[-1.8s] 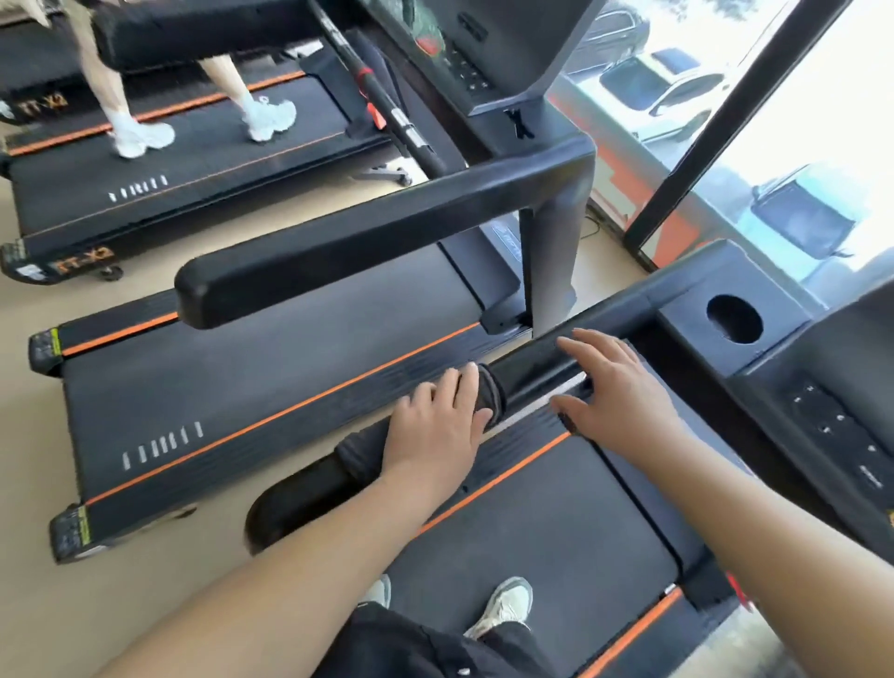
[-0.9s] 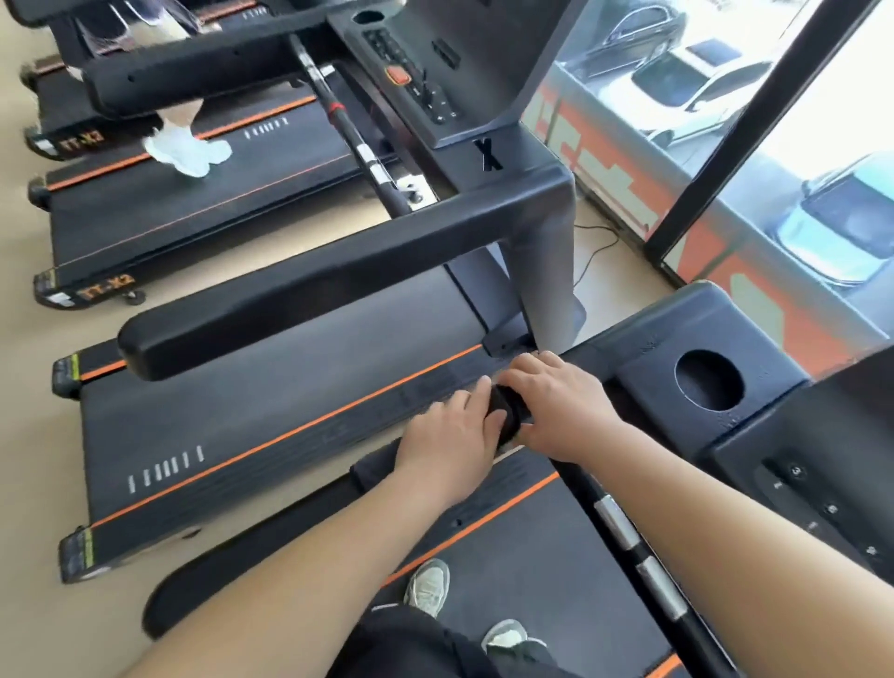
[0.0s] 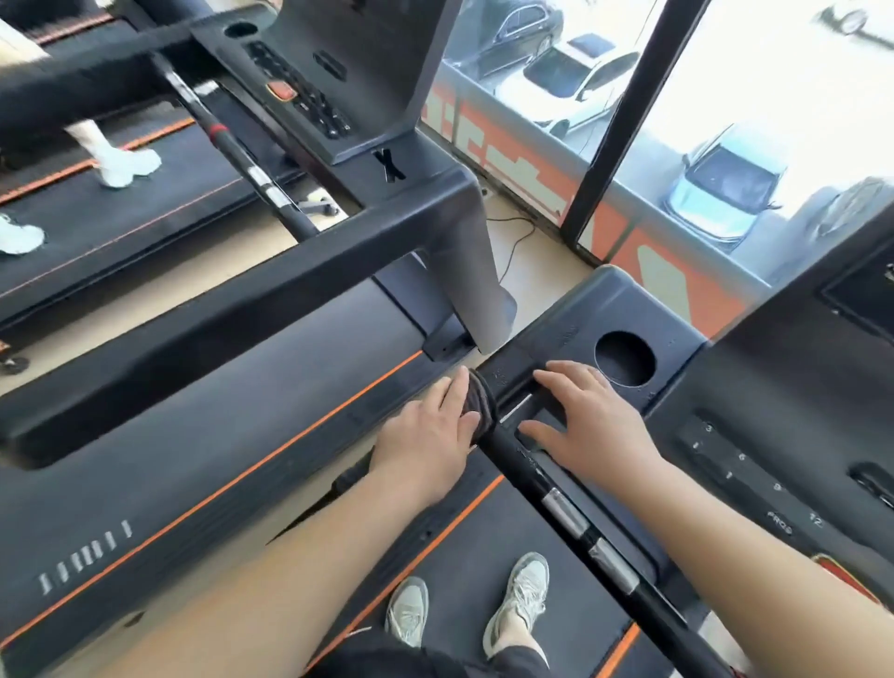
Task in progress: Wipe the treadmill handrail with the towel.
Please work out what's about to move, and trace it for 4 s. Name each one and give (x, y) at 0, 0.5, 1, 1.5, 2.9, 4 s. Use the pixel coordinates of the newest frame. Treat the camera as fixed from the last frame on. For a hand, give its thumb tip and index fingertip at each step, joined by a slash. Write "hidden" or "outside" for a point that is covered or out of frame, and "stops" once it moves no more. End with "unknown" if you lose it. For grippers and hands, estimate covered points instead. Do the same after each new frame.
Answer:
dark grey towel: (440, 419) (448, 416) (452, 411) (476, 389) (536, 345) (591, 301)
left hand: (472, 413)/(460, 365) (473, 440)/(465, 394) (480, 453)/(479, 403) (501, 420)/(502, 369) (565, 375)/(562, 329) (605, 335)/(610, 300)
right hand: (519, 421)/(534, 366) (495, 462)/(553, 356) (498, 453)/(551, 360) (531, 423)/(568, 354) (594, 382)/(657, 304) (691, 334)/(690, 363)

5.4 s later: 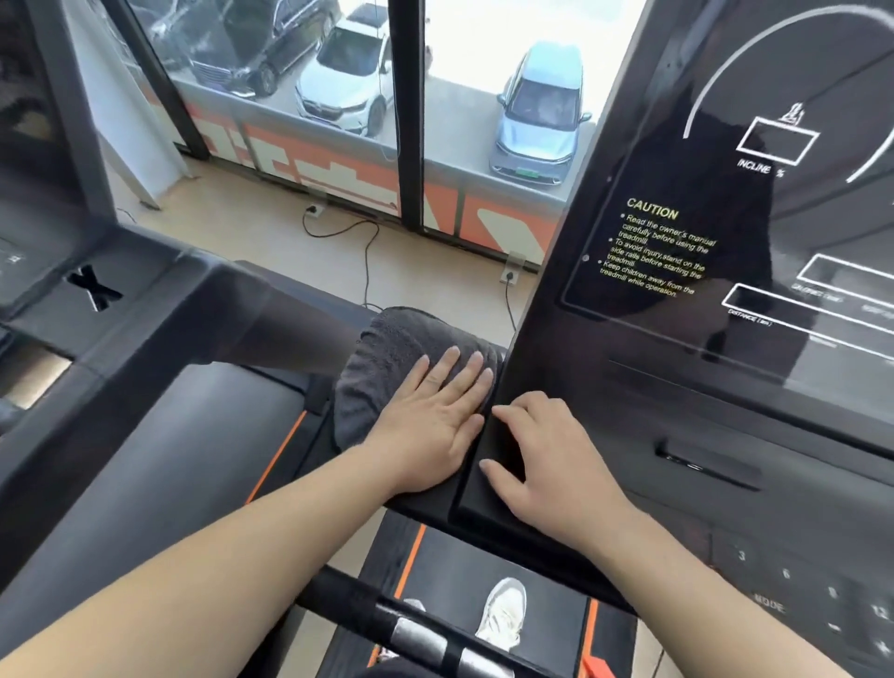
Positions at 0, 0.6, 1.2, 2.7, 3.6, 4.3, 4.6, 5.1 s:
dark grey towel: (402, 366) (405, 366) (412, 372) (395, 406) (389, 405) (377, 447) (432, 376) (462, 430)
left hand: (479, 413)/(487, 366) (476, 404)/(489, 363) (486, 398)/(492, 356) (457, 465)/(461, 409) (371, 399)/(365, 387) (448, 403)/(454, 431) (463, 351)/(471, 360) (484, 484)/(488, 441)
right hand: (482, 467)/(494, 416) (460, 517)/(494, 400) (460, 513)/(489, 405) (455, 512)/(488, 405) (454, 513)/(492, 410) (462, 516)/(493, 416) (494, 499)/(521, 406) (494, 509)/(521, 414)

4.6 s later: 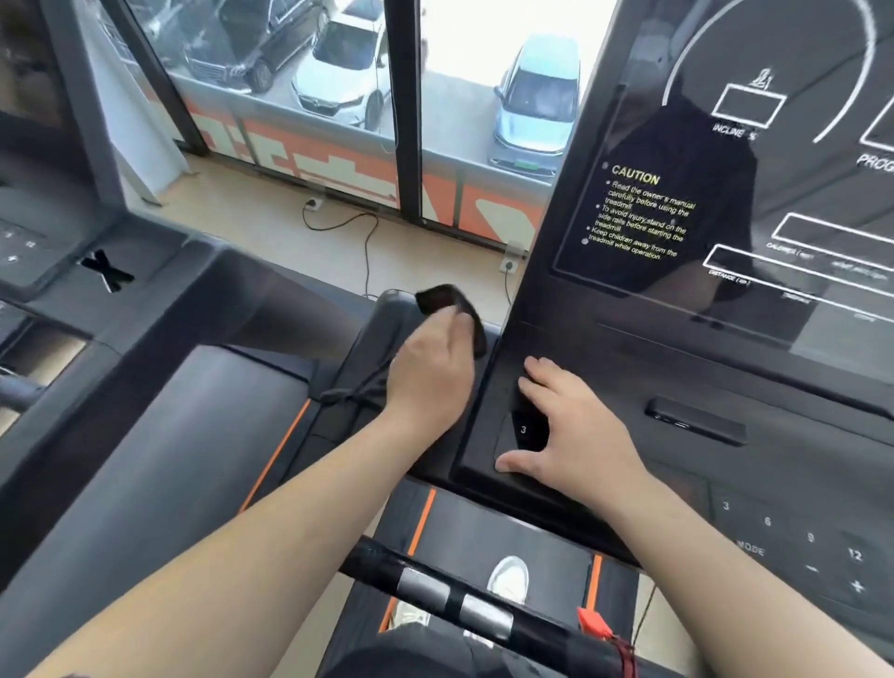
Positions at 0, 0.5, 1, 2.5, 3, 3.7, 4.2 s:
dark grey towel: (433, 343) (462, 394) (457, 394) (393, 371) (375, 419) (303, 540) (376, 591)
left hand: (462, 318)/(470, 328) (484, 442)/(487, 405) (472, 455)/(488, 421) (409, 392)/(397, 342) (426, 425)/(431, 397) (387, 573)/(396, 557) (438, 654)/(444, 598)
right hand: (493, 455)/(518, 370) (493, 464)/(518, 379) (485, 475)/(522, 363) (409, 472)/(445, 378) (427, 515)/(461, 410) (439, 659)/(469, 600) (468, 654)/(501, 653)

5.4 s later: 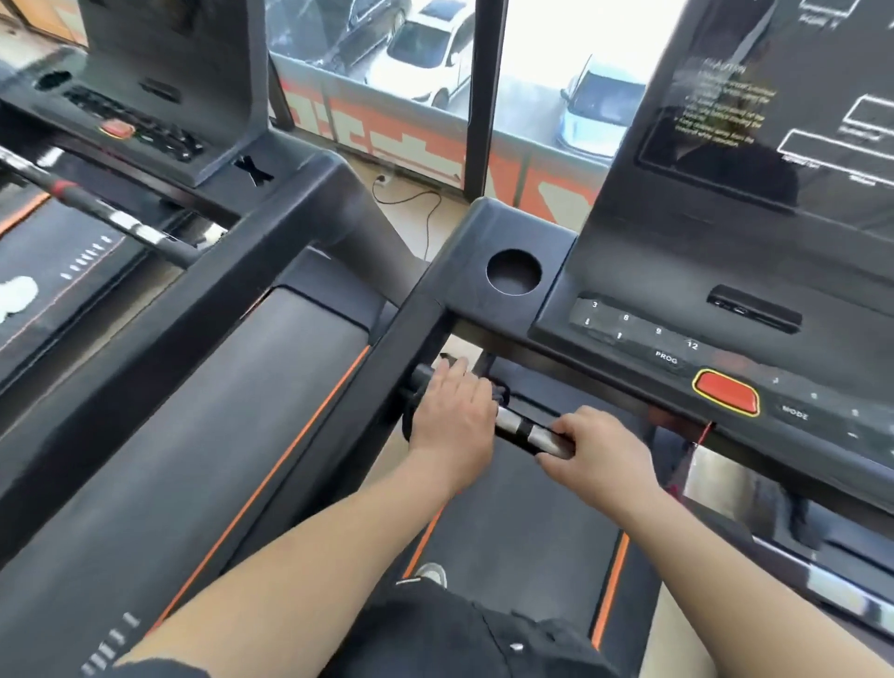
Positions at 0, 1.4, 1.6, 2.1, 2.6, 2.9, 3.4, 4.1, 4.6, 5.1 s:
dark grey towel: (450, 397) (551, 449) (480, 403) (472, 394) (527, 435) (589, 464) (642, 473) (631, 493) (466, 410) (636, 476)
left hand: (485, 411)/(477, 406) (613, 484)/(610, 461) (505, 411)/(496, 408) (481, 405)/(469, 384) (569, 451)/(560, 428) (649, 481)/(633, 476) (650, 509)/(646, 477) (674, 463)/(634, 470) (466, 391)/(452, 391) (635, 510)/(632, 465)
right hand: (541, 456)/(554, 445) (618, 494)/(632, 482) (618, 492)/(627, 473) (620, 492)/(628, 472) (703, 550)/(721, 503) (715, 539)/(728, 518) (717, 541)/(732, 517) (715, 544)/(728, 518) (593, 498)/(604, 468) (703, 556)/(751, 510)

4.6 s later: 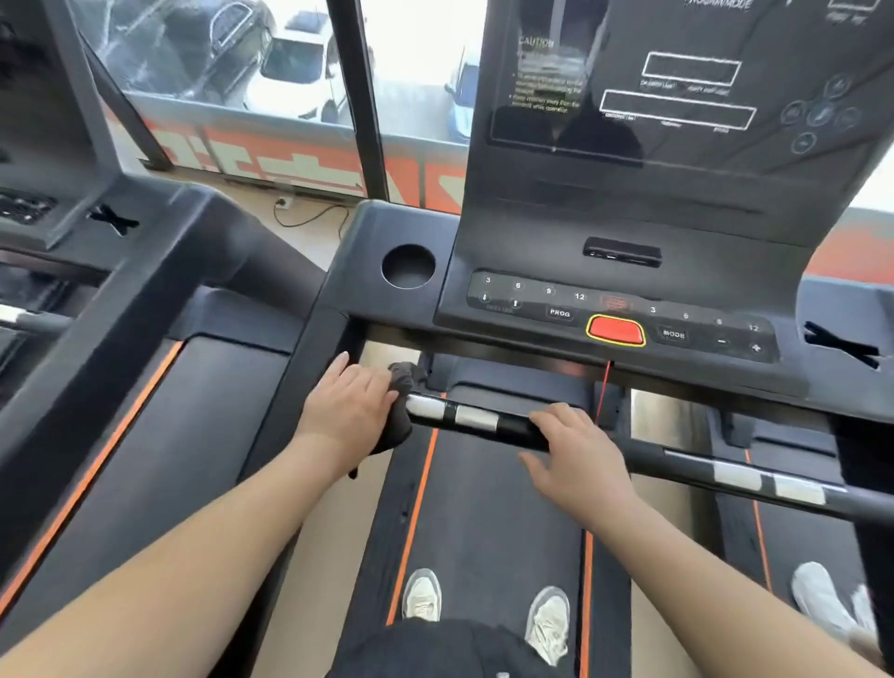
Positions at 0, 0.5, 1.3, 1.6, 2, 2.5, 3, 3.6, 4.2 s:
dark grey towel: (391, 408) (558, 426) (658, 449) (682, 471) (677, 483) (697, 483) (761, 490) (878, 526) (857, 495)
left hand: (386, 391)/(374, 394) (562, 457)/(554, 417) (693, 481)/(669, 439) (698, 427)/(665, 441) (710, 428)/(664, 442) (718, 439)/(686, 444) (822, 473)/(795, 471) outside/(883, 492) (877, 541)/(836, 486)
right hand: (524, 457)/(529, 427) (627, 480)/(656, 427) (771, 510)/(787, 489) (768, 504)/(782, 480) (769, 508)/(786, 485) (770, 512)/(791, 488) outside outside outside

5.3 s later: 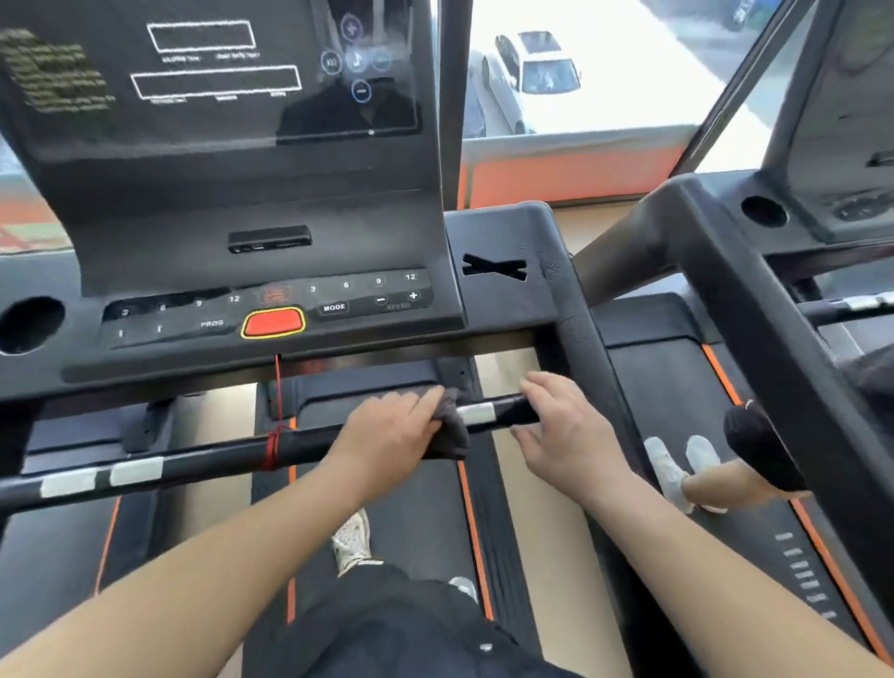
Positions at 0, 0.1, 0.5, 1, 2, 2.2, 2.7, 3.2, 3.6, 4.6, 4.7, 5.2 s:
dark grey towel: (436, 426) (381, 436) (477, 411) (372, 433) (552, 398) (509, 314) (518, 250) (515, 257) (514, 253) (528, 219) (524, 223) (556, 248)
left hand: (428, 423)/(424, 394) (373, 430)/(367, 402) (484, 437)/(490, 385) (363, 438)/(363, 424) (550, 384)/(567, 383) (483, 291)/(497, 303) (559, 287)/(542, 241) (531, 285)/(522, 243) (536, 296)/(535, 252) (539, 246)/(544, 207) (547, 267)/(544, 224) (555, 288)/(575, 261)
right hand: (518, 436)/(522, 392) (503, 434)/(508, 401) (514, 414)/(511, 403) (501, 412)/(504, 399) (600, 362)/(601, 342) (580, 310)/(594, 284) (567, 297)/(578, 280) (568, 299)/(577, 287) (562, 298)/(577, 292) (558, 298)/(580, 281) (561, 300)/(581, 282) (565, 304)/(580, 287)

